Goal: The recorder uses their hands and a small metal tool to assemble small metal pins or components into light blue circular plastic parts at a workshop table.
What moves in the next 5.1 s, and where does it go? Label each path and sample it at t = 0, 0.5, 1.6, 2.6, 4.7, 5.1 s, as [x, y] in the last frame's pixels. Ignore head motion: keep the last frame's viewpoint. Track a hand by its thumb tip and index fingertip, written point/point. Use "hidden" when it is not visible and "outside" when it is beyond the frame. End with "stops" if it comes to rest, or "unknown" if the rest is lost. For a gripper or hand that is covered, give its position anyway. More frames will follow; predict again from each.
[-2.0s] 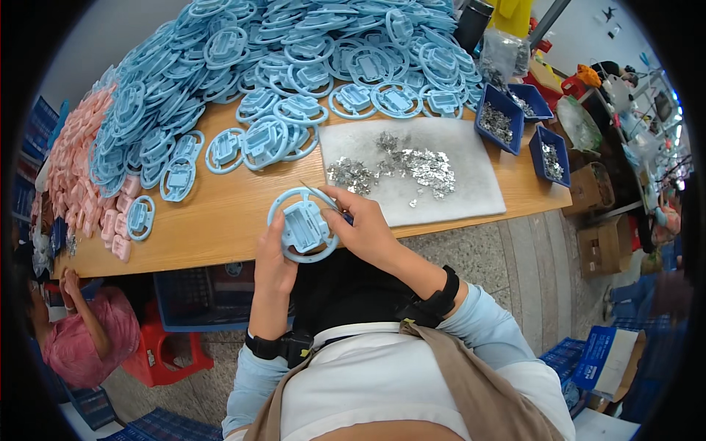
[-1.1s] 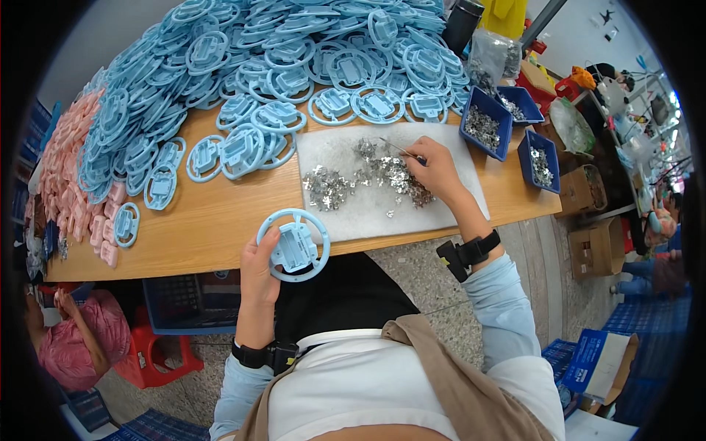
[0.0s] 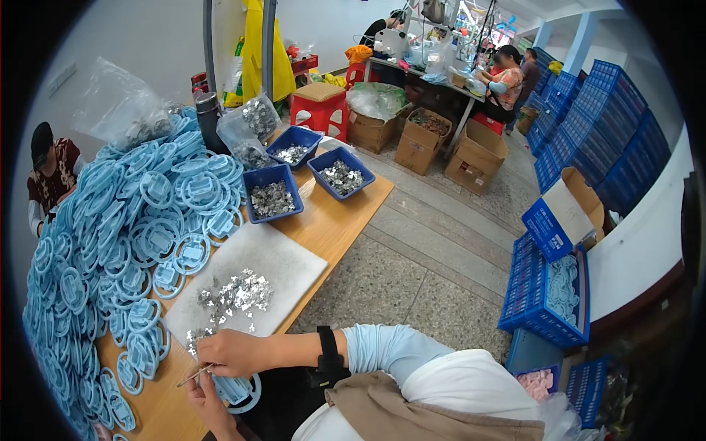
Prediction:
small screwdriver with dark blue handle: [199, 374] [213, 353] [201, 371] [210, 422] [188, 330] [195, 329]
light blue plastic wheel: [233, 385] [231, 384] [220, 382] outside hidden hidden
light blue plastic wheel: outside outside outside outside [209, 348] [215, 351]
light blue plastic wheel: [142, 355] [142, 355] [142, 355] [142, 355] [142, 353] [163, 394]
left hand: [203, 373]/[201, 363] [207, 369]/[208, 366] [197, 376]/[195, 364] [209, 439]/[212, 433] [166, 366]/[133, 343] [167, 395]/[134, 375]
right hand: [215, 374]/[210, 365] [212, 365]/[208, 358] [214, 372]/[204, 368] [217, 438]/[195, 427] [188, 341]/[192, 349] [196, 340]/[201, 348]

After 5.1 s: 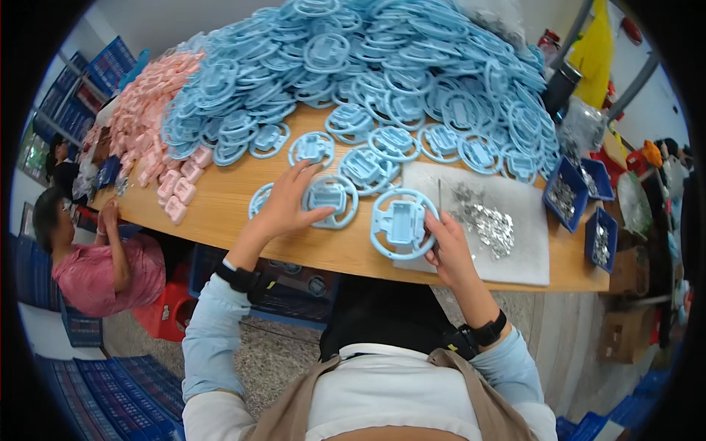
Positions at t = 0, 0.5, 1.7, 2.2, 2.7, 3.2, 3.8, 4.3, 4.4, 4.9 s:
small screwdriver with dark blue handle: [439, 205] [463, 212] [458, 183] [478, 190] [494, 200] [477, 196] [491, 198] [469, 203] [454, 221] [458, 240]
light blue plastic wheel: [403, 224] [424, 229] [419, 207] [436, 211] [450, 218] [435, 221] [451, 218] [428, 205] [412, 208] [338, 226]
light blue plastic wheel: [217, 78] [216, 74] [309, 102] [313, 102] [313, 102] [311, 121] [351, 122] [313, 162] stops
light blue plastic wheel: hidden [237, 126] [237, 126] [237, 126] [275, 114] [271, 173] stops
left hand: [328, 205]/[320, 161] [229, 82]/[197, 72] [309, 111]/[288, 111] [269, 145]/[262, 155] [277, 128]/[271, 109] [327, 134]/[318, 111] [346, 139]/[346, 103] [420, 237]/[417, 221] [420, 225]/[419, 210] [335, 232]/[334, 212]
right hand: [430, 212]/[422, 220] [448, 219]/[440, 221] [446, 198]/[437, 195] [465, 202]/[455, 200] [481, 210]/[472, 209] [465, 210]/[454, 211] [478, 209]/[468, 211] [458, 213]/[448, 211] [436, 228]/[426, 228] [449, 241]/[449, 237]

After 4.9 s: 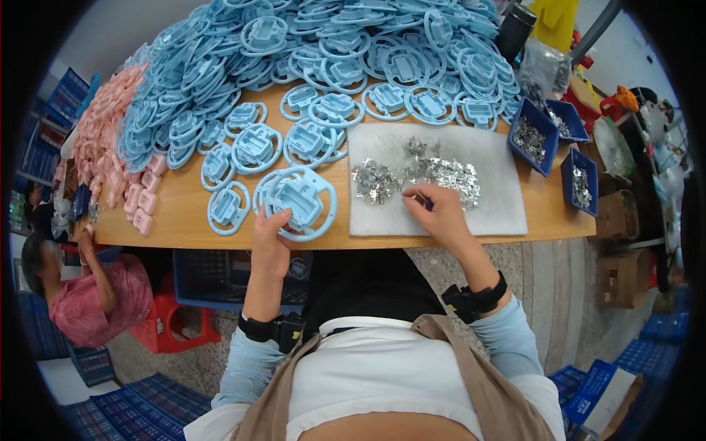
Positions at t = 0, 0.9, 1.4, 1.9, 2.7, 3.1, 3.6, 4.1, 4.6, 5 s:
small screwdriver with dark blue handle: [418, 198] [411, 211] [413, 211] [401, 218] [369, 261] [368, 235] [373, 212] [370, 226] [386, 234] [408, 234]
light blue plastic wheel: [298, 205] [329, 231] [348, 235] [358, 240] [363, 250] [363, 248] [361, 239] [355, 231] [353, 229] [369, 250]
left hand: [285, 211]/[283, 191] [320, 224]/[321, 217] [340, 221]/[345, 217] [350, 224]/[355, 222] [365, 224]/[372, 227] [364, 225]/[369, 226] [360, 227]/[363, 222] [353, 223]/[354, 215] [345, 218]/[349, 211] [363, 241]/[371, 233]
right hand: [408, 201]/[408, 197] [404, 220]/[406, 215] [406, 218]/[408, 210] [391, 221]/[392, 215] [391, 249]/[386, 243] [382, 243]/[376, 228] [375, 225]/[371, 211] [387, 246]/[370, 222] [385, 243]/[382, 213] [396, 238]/[390, 221]

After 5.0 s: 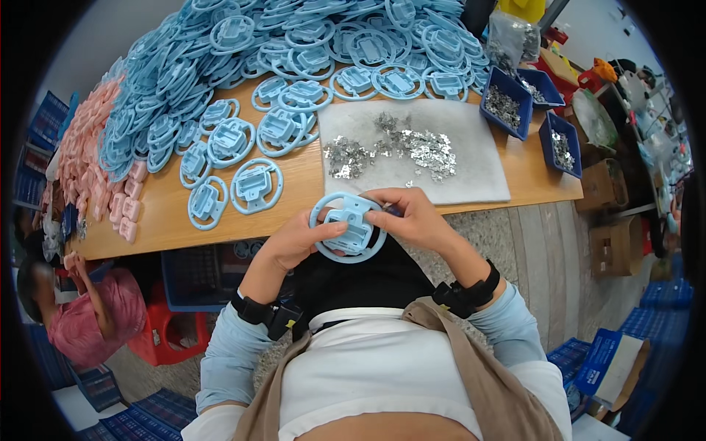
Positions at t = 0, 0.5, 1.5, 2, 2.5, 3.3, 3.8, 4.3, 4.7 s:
small screwdriver with dark blue handle: [385, 207] [405, 175] [329, 192] [347, 194] [348, 196] [378, 185] [374, 191] [399, 152] [397, 146]
light blue plastic wheel: [347, 227] [342, 203] [338, 210] [334, 202] [336, 204] [347, 219] [344, 227] [339, 218] [347, 221]
left hand: [339, 218]/[348, 211] [332, 200]/[336, 188] [334, 203]/[332, 194] [323, 194]/[327, 186] [326, 199]/[327, 187] [318, 195]/[335, 196] [318, 205]/[331, 208] [311, 195]/[326, 195] [336, 195]/[340, 187]
right hand: [373, 212]/[366, 196] [402, 186]/[405, 182] [351, 199]/[351, 194] [365, 216]/[344, 192] [367, 222]/[344, 195] [367, 192]/[359, 181] [365, 201]/[356, 188] [396, 161]/[399, 159] [396, 155]/[398, 152]

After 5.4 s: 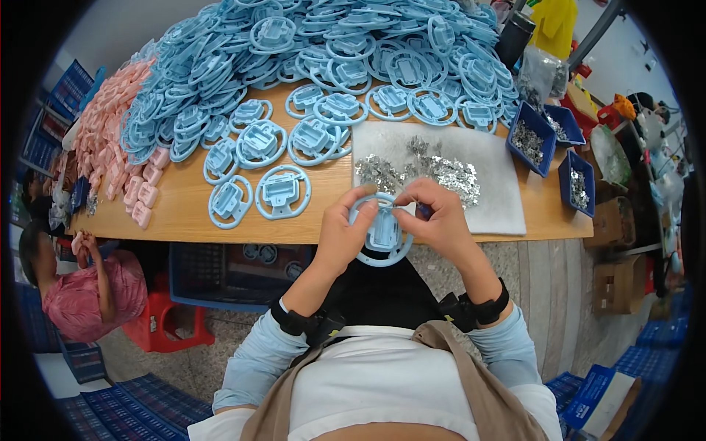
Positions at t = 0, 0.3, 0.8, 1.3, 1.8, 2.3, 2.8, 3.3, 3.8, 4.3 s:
small screwdriver with dark blue handle: [411, 206] [381, 206] [372, 222] [373, 226] [393, 215] [343, 218] [302, 221] [298, 248] [322, 311] [409, 167]
light blue plastic wheel: [381, 229] [377, 231] [367, 234] [364, 238] [358, 241] [321, 254] [264, 286] hidden hidden hidden
light blue plastic wheel: [284, 192] [284, 192] [284, 192] [284, 192] [284, 192] [284, 192] [284, 192] [301, 216] [298, 273] [266, 235]
left hand: [376, 206]/[376, 193] [370, 207]/[372, 193] [360, 208]/[361, 197] [355, 215]/[353, 201] [350, 218]/[351, 205] [306, 239]/[320, 241] [249, 273]/[256, 267] [238, 269]/[246, 270] [273, 253]/[298, 243] [245, 238]/[252, 222]
right hand: [399, 213]/[400, 205] [389, 220]/[391, 212] [381, 229]/[380, 214] [376, 235]/[372, 216] [370, 225]/[371, 205] [329, 245]/[333, 221] [297, 249]/[307, 209] [316, 249]/[318, 239] [334, 290]/[325, 277] [407, 184]/[412, 184]

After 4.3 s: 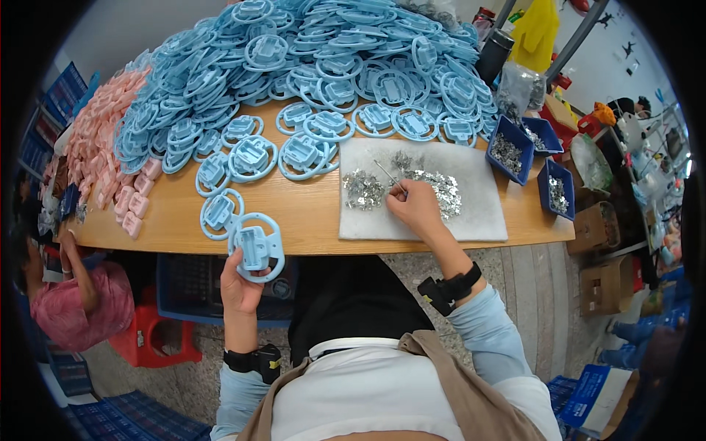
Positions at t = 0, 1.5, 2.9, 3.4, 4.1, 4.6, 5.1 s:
small screwdriver with dark blue handle: [393, 181] [410, 205] [359, 230] [370, 218] [362, 230] [352, 231] [399, 227]
light blue plastic wheel: [256, 247] [351, 237] [353, 245] [350, 245] [346, 238] [340, 235] [360, 233]
left hand: [236, 249]/[242, 234] [346, 230]/[348, 220] [350, 222]/[352, 221] [348, 223]/[353, 223] [344, 230]/[345, 223] [335, 228]/[335, 219] [351, 230]/[355, 219]
right hand: [391, 197]/[396, 197] [409, 214]/[411, 210] [367, 236]/[361, 221] [366, 232]/[361, 219] [379, 254]/[361, 229] [369, 253]/[352, 228] [387, 236]/[383, 215]

